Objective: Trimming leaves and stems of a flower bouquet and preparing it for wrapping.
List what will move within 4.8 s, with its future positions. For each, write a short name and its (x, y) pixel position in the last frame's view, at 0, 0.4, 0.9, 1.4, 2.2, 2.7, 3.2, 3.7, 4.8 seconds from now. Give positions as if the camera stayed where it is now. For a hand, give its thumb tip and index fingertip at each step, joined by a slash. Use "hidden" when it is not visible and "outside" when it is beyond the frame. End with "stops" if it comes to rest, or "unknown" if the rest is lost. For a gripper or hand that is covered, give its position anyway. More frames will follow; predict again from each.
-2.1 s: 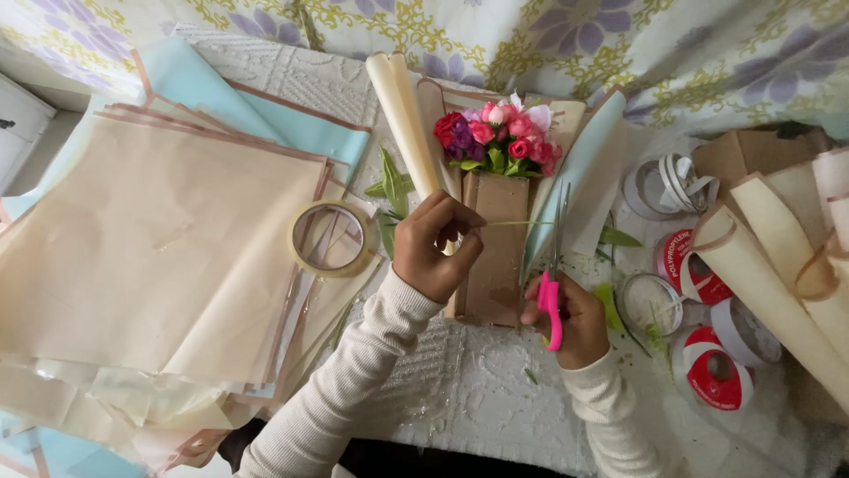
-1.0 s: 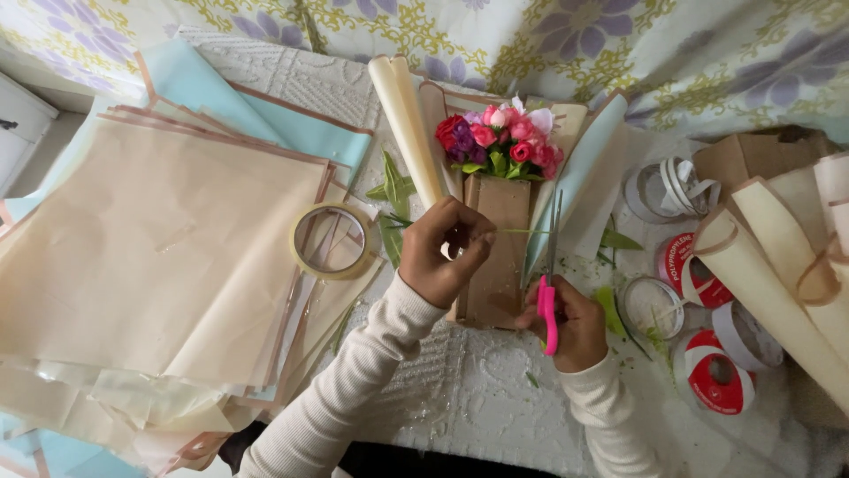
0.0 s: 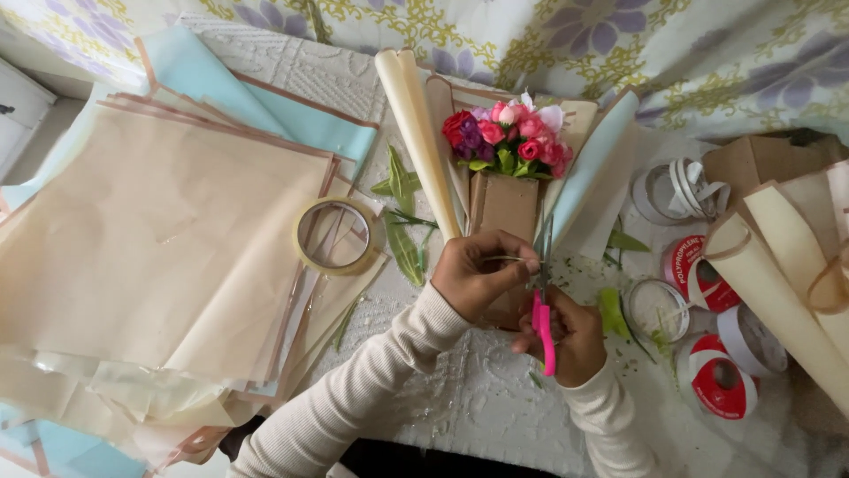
pink-handled scissors: (543, 297) (539, 293) (540, 293) (541, 291) (543, 295) (541, 294) (536, 243) (540, 252) (540, 254)
thin green stem: (505, 258) (507, 256) (507, 261) (496, 243) (501, 246) (504, 257) (495, 195) (504, 224) (499, 222)
left hand: (540, 266)/(538, 255) (536, 264)/(536, 254) (538, 266)/(537, 256) (531, 258)/(521, 249) (532, 261)/(520, 250) (545, 267)/(533, 255) (526, 199)/(511, 181) (537, 231)/(523, 217) (528, 231)/(518, 216)
right hand: (504, 342)/(523, 313) (503, 334)/(526, 314) (505, 334)/(529, 312) (501, 332)/(530, 316) (500, 334)/(527, 320) (502, 329)/(527, 315) (501, 274)/(528, 263) (497, 283)/(533, 262) (500, 295)/(542, 264)

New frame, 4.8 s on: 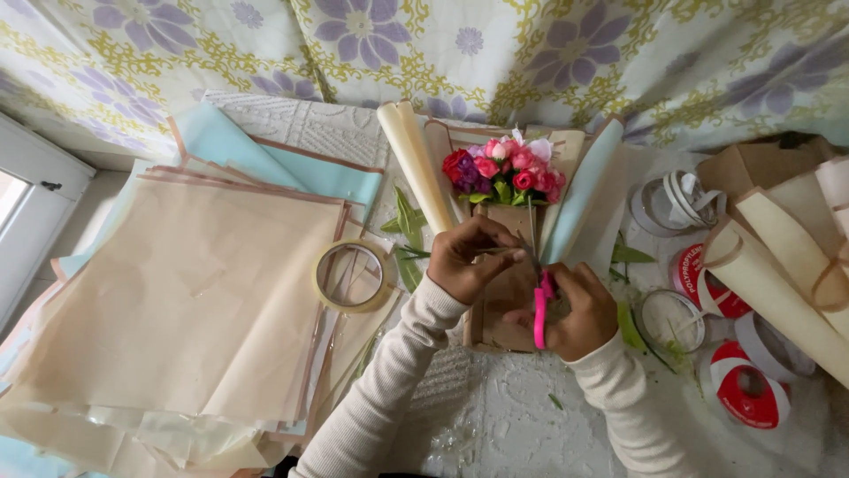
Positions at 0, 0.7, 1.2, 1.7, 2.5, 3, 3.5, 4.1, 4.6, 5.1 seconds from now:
thin green stem: (497, 250) (498, 245) (499, 242) (518, 238) (520, 243) (528, 242) stops
left hand: (525, 256)/(514, 243) (517, 256)/(519, 246) (523, 244)/(515, 231) (506, 230)/(505, 225) (520, 242)/(517, 230) (513, 237)/(506, 234) (514, 238)/(505, 235) (518, 241)/(510, 238) (512, 237)/(504, 233) (520, 240)/(512, 238)
right hand: (507, 319)/(545, 285) (513, 306)/(537, 270) (516, 302)/(542, 276) (518, 306)/(543, 287) (513, 312)/(543, 281) (514, 309)/(542, 280) (519, 303)/(547, 288) (514, 310)/(541, 288) (515, 316)/(540, 293) (517, 307)/(542, 292)

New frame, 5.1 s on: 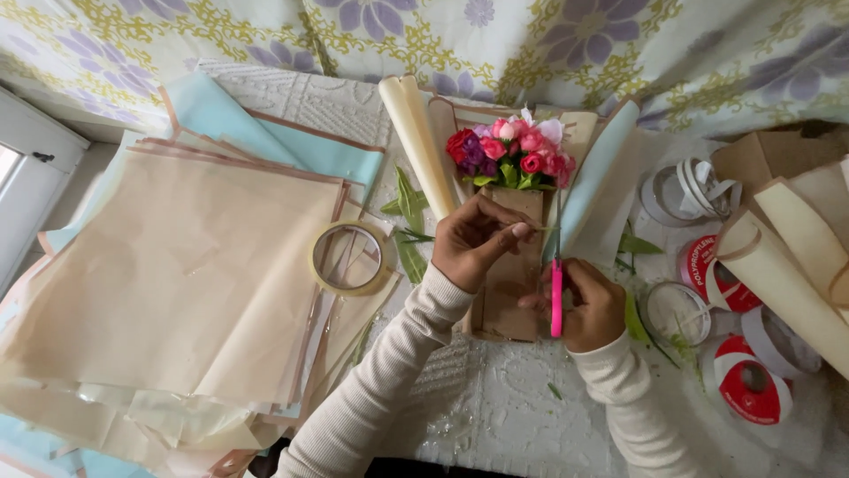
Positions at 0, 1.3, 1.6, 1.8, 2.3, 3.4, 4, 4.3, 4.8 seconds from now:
left hand: (526, 226)/(517, 223) (537, 237)/(528, 232) (538, 241)/(529, 235) (537, 240)/(528, 236) (527, 231)/(519, 226) (530, 236)/(524, 227) (530, 235)/(523, 227) (537, 242)/(529, 233) (533, 235)/(524, 225)
right hand: (519, 296)/(546, 280) (510, 305)/(544, 283) (512, 302)/(546, 287) (513, 301)/(544, 286) (510, 305)/(540, 289) (510, 316)/(538, 289) (512, 304)/(541, 291) (510, 308)/(543, 291) (516, 303)/(541, 293)

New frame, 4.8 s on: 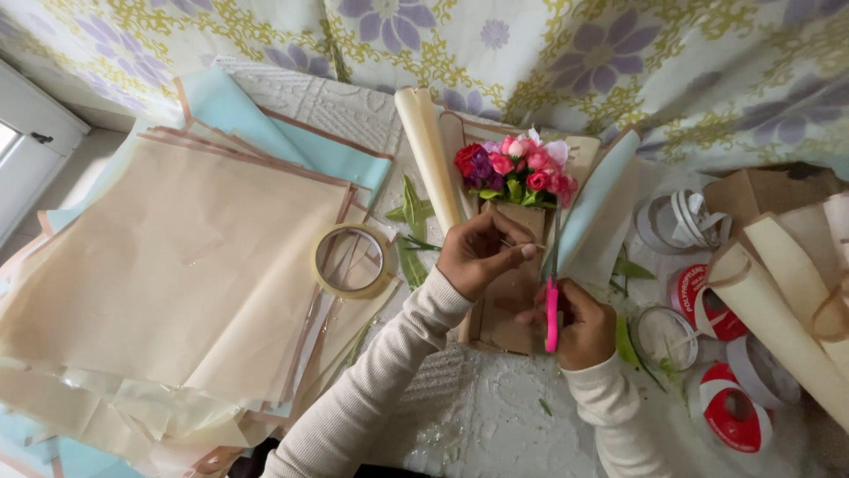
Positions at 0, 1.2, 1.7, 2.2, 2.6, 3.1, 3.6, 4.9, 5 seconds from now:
thin green stem: (531, 246) (535, 256) (534, 258) (535, 256) (534, 257) (535, 256) (535, 259) (510, 253) (516, 255)
left hand: (535, 250)/(527, 240) (540, 260)/(533, 248) (542, 261)/(538, 251) (541, 262)/(534, 253) (542, 260)/(536, 249) (544, 260)/(539, 251) (544, 262)/(540, 252) (536, 260)/(538, 258) (542, 263)/(543, 261)
right hand: (513, 317)/(538, 308) (512, 314)/(537, 308) (511, 320)/(539, 309) (514, 328)/(540, 309) (514, 318)/(540, 310) (517, 319)/(542, 311) (513, 324)/(543, 315) (518, 315)/(546, 308) (522, 320)/(554, 317)

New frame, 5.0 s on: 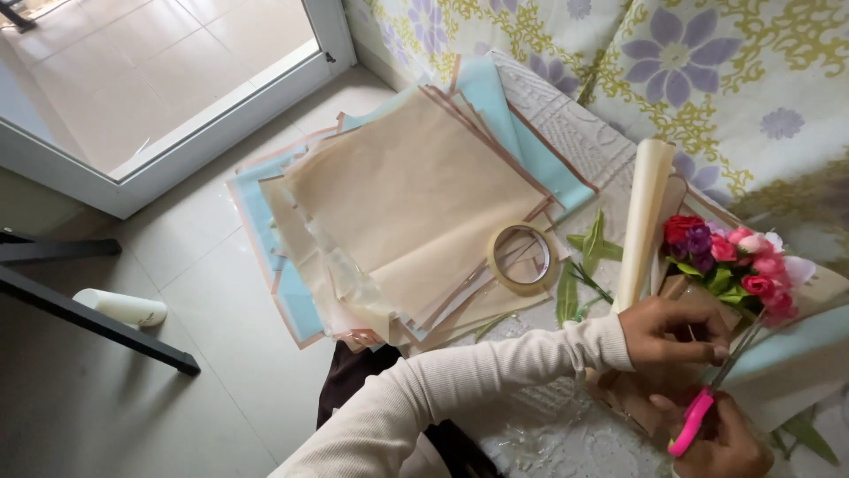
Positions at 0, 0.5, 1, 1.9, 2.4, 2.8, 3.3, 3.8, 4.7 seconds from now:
right hand: (654, 395)/(688, 414) (641, 399)/(687, 401) (655, 394)/(691, 403) stops

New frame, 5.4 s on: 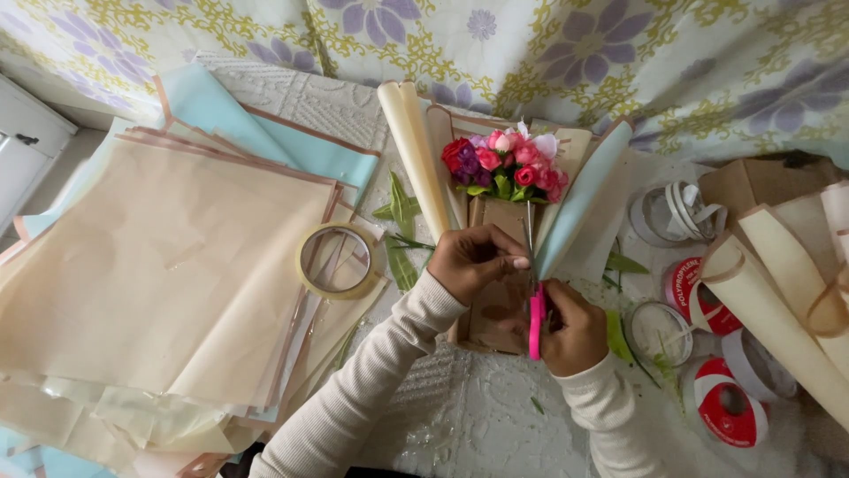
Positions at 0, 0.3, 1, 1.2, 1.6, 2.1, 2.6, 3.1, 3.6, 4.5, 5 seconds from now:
pink-handled scissors: (536, 285) (537, 285) (536, 288) (534, 286) (535, 290) (534, 286) (584, 275) (584, 276) (602, 273) (611, 247) (573, 261)
flower bouquet with cardboard base and paper wrap: (501, 202) (501, 202) (501, 202) (501, 202) (501, 202) (501, 202) (501, 202) (501, 202) (501, 202) (516, 138) (536, 155)
left hand: (530, 259)/(525, 253) (528, 256)/(525, 249) (527, 257)/(525, 254) (521, 254)/(520, 251) (524, 255)/(525, 253) (517, 255)/(517, 253) (507, 259)/(505, 259) (496, 283)/(498, 279) (444, 210)/(428, 244) (488, 275)/(473, 216) (478, 267)/(471, 213)
right hand: (501, 320)/(532, 302) (506, 316)/(538, 302) (501, 321)/(532, 306) (507, 314)/(536, 308) (499, 322)/(531, 307) (506, 315)/(535, 306) (541, 295)/(570, 283) (546, 285)/(572, 276) (561, 269)/(606, 258) (567, 263)/(608, 247) (568, 272)/(576, 255)

